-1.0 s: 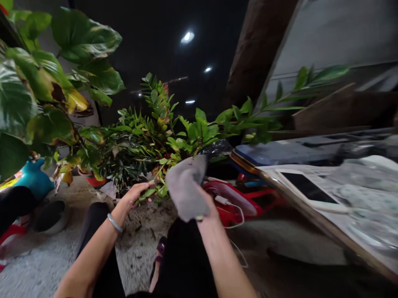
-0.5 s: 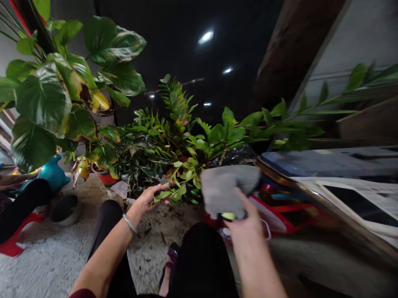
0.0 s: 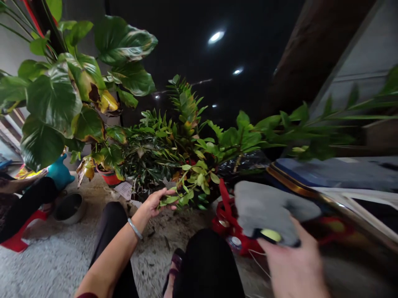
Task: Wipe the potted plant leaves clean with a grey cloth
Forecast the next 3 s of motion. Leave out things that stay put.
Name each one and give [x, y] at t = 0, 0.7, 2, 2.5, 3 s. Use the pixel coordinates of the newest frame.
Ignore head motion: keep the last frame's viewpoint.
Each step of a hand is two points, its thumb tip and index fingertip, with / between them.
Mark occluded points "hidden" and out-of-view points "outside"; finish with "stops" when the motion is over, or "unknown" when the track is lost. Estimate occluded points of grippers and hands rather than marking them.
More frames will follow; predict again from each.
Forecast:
grey cloth: [269, 211] [178, 248] [137, 168] [134, 183] [142, 202]
left hand: [166, 188]/[175, 193] [138, 190]/[136, 188] [139, 182]/[140, 181] unknown
right hand: [276, 212]/[264, 204] [183, 230]/[181, 227] [141, 167]/[141, 161] [137, 175]/[137, 169] [142, 193]/[138, 186]

